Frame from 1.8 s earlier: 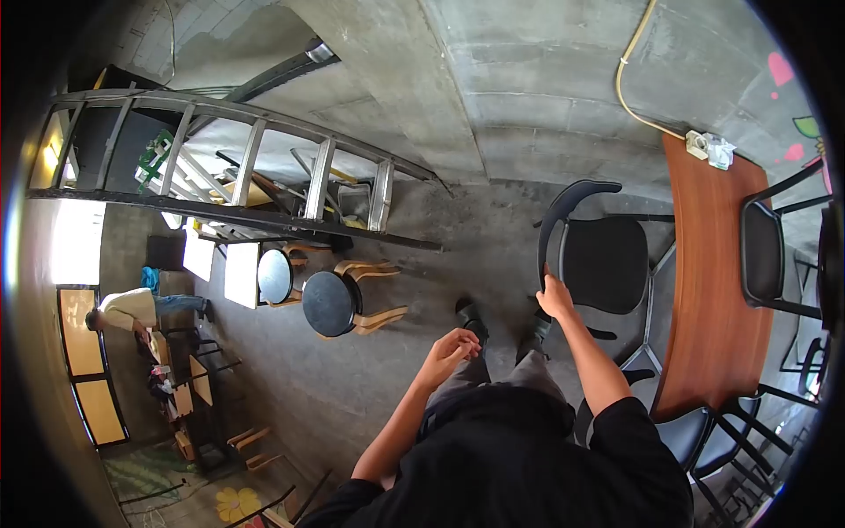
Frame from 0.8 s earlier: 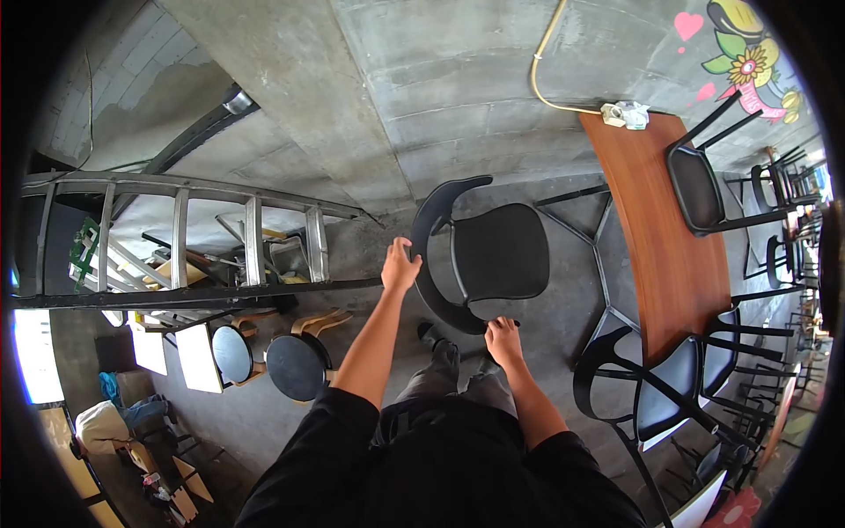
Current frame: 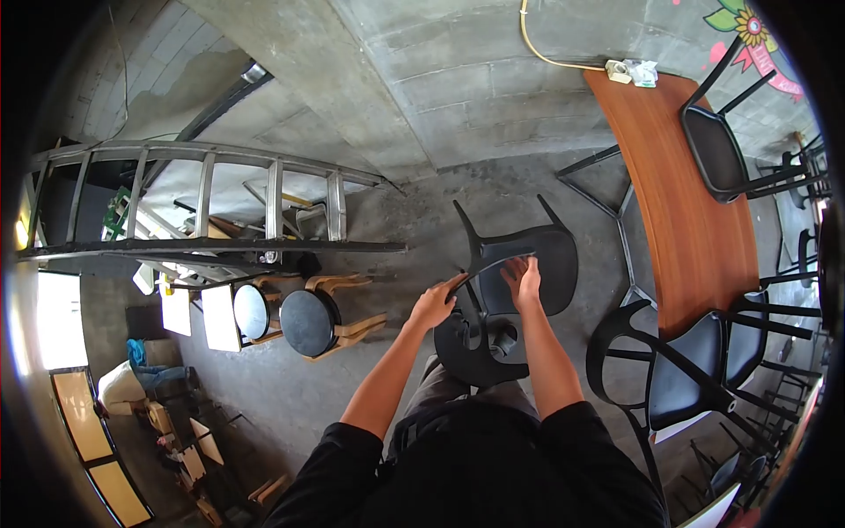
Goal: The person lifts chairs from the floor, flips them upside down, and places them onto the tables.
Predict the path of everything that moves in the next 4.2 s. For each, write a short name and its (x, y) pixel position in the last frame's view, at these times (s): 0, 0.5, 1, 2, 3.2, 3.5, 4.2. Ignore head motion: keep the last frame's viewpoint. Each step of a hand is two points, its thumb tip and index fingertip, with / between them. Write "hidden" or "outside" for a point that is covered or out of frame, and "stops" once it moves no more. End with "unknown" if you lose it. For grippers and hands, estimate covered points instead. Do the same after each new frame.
black plastic chair: (528, 271) (524, 277) (543, 268) (526, 256) (575, 214) (618, 188) (647, 178)
left hand: (454, 298)/(464, 271) (464, 342)/(468, 321) (465, 230)/(467, 233) (520, 330)/(495, 342) (437, 143)/(435, 151) (550, 106)/(522, 114) (615, 79)/(590, 84)
right hand: (532, 253)/(521, 251) (542, 294)/(537, 296) (541, 392)/(534, 396) (578, 288)/(580, 278) (529, 383)/(537, 397) (625, 336)/(618, 354) (678, 269)/(673, 292)

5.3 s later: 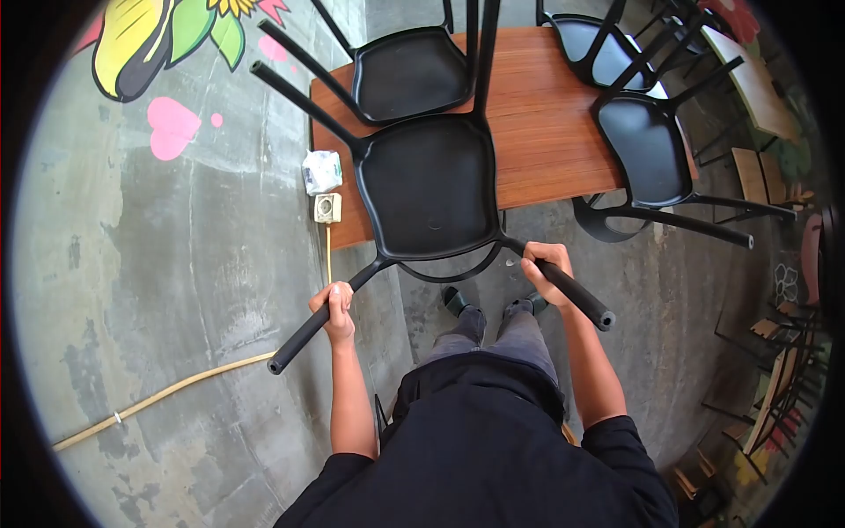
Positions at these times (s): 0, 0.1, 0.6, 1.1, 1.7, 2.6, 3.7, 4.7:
left hand: (334, 285)/(340, 306) (334, 282)/(342, 295) (478, 271)/(481, 271) (665, 320)/(664, 320) (717, 308)/(717, 306) (764, 261)/(761, 257) (790, 171)/(791, 173) (773, 145)/(773, 138)
right hand: (524, 265)/(537, 268) (525, 264)/(530, 266) (592, 312)/(589, 296) (660, 379)/(661, 370) (695, 338)/(692, 332) (762, 258)/(758, 251) (795, 218)/(794, 216) (792, 208)/(791, 211)

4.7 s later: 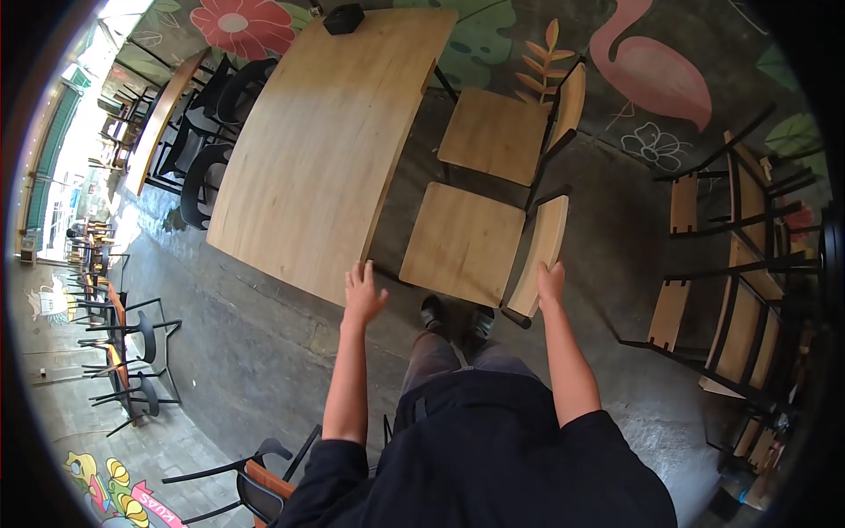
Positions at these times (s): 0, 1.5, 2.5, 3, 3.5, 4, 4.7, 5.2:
wooden chair with black metal frame: (463, 244) (498, 265) (484, 306) (486, 301) (481, 316) (483, 320) (472, 348) (492, 315)
left hand: (385, 290)/(375, 268) (387, 313)/(380, 298) (380, 318)/(379, 302) (406, 324)/(400, 302) (447, 321)/(440, 302) (464, 278)/(437, 266) (441, 299)/(432, 306) (441, 328)/(432, 334)
right hand: (542, 263)/(547, 256) (590, 316)/(603, 310) (571, 375)/(580, 364) (568, 343)/(571, 343) (547, 332)/(559, 324) (549, 312)/(559, 311) (552, 336)/(543, 341) (564, 378)/(562, 391)

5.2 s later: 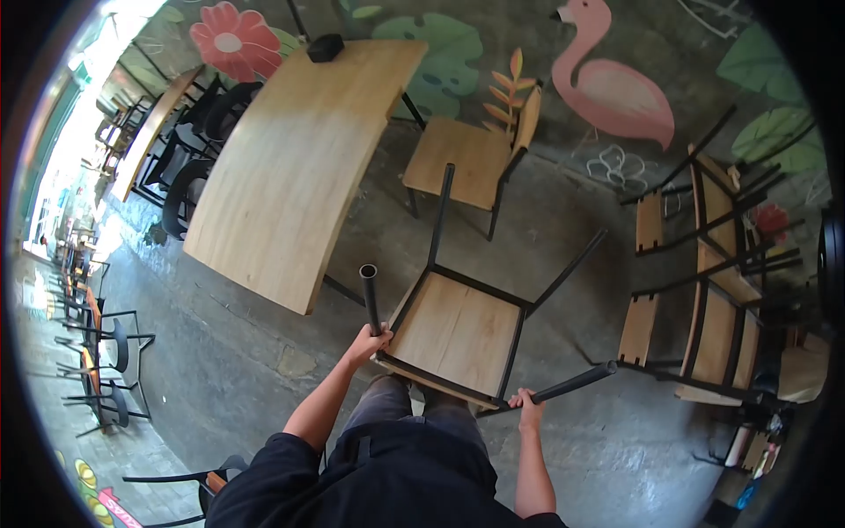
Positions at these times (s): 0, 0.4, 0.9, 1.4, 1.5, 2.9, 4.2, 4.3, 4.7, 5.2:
wooden chair with black metal frame: (453, 334) (434, 348) (406, 302) (350, 270) (345, 268) (299, 219) stops
left hand: (392, 334)/(383, 340) (354, 306)/(349, 323) (280, 331)/(272, 351) (232, 289)/(225, 309) (229, 286)/(221, 305) (208, 241)/(215, 255) (401, 332)/(411, 327) (416, 324)/(428, 320) (431, 254)/(440, 252) (415, 184)/(420, 184)
right hand: (522, 389)/(521, 401) (540, 357)/(541, 380) (554, 338)/(546, 362) (449, 297)/(445, 327) (443, 298)/(438, 327) (285, 291)/(293, 299) (405, 354)/(414, 336) (420, 345)/(429, 328) (447, 243)/(450, 229) (527, 138)/(537, 130)

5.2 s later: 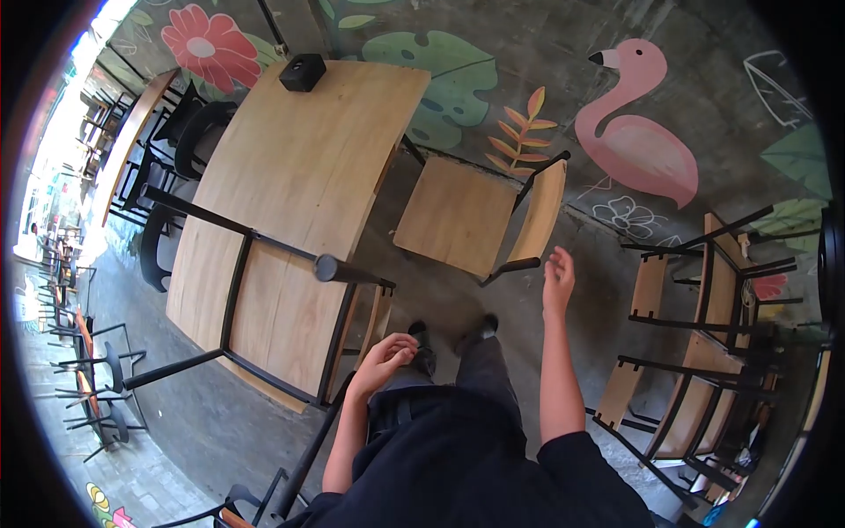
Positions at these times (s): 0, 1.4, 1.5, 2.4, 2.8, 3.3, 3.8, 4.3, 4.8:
wooden chair with black metal frame: (456, 215) (500, 221) (499, 221) (484, 258) (483, 266) (478, 274) (456, 314) (461, 326) (461, 326)
left hand: (410, 350)/(415, 343) (513, 278)/(515, 274) (518, 278)/(521, 274) (483, 295)/(486, 297) (483, 296)/(485, 299) (470, 289)/(474, 293) (429, 253)/(421, 249) (440, 269)/(434, 274) (449, 288)/(445, 295)
right hand: (545, 262)/(557, 248) (595, 233)/(608, 215) (595, 235)/(608, 215) (563, 341)/(577, 335) (580, 319)/(589, 311) (567, 304)/(572, 299) (544, 289)/(541, 297) (550, 307)/(543, 318) (529, 361)/(533, 361)

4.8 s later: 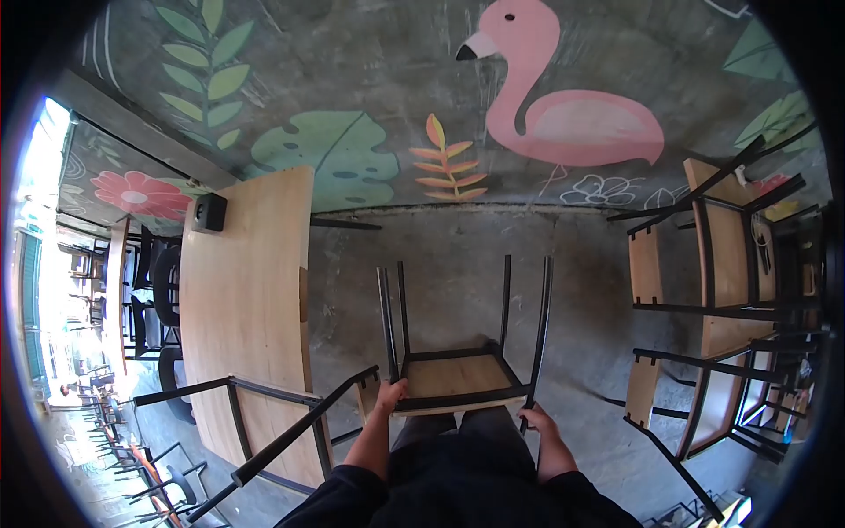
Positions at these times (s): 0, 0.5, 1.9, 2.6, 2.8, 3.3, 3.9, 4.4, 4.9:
wooden chair with black metal frame: (456, 380) (467, 376) (450, 378) (305, 430) (252, 408) (235, 357) (246, 316) (248, 298) (244, 290)
left hand: (406, 380)/(403, 389) (419, 378)/(416, 388) (349, 341)/(357, 351) (172, 413)/(171, 446) (144, 362)/(144, 400) (164, 341)/(167, 366) (193, 340)/(197, 358) (204, 344)/(210, 356) (199, 333)/(203, 341)
right hand: (517, 414)/(523, 410) (535, 398)/(537, 399) (597, 322)/(583, 330) (683, 353)/(665, 364) (574, 344)/(580, 364) (340, 302)/(367, 324) (338, 322)/(357, 339) (314, 341)/(333, 353) (289, 360)/(304, 363)

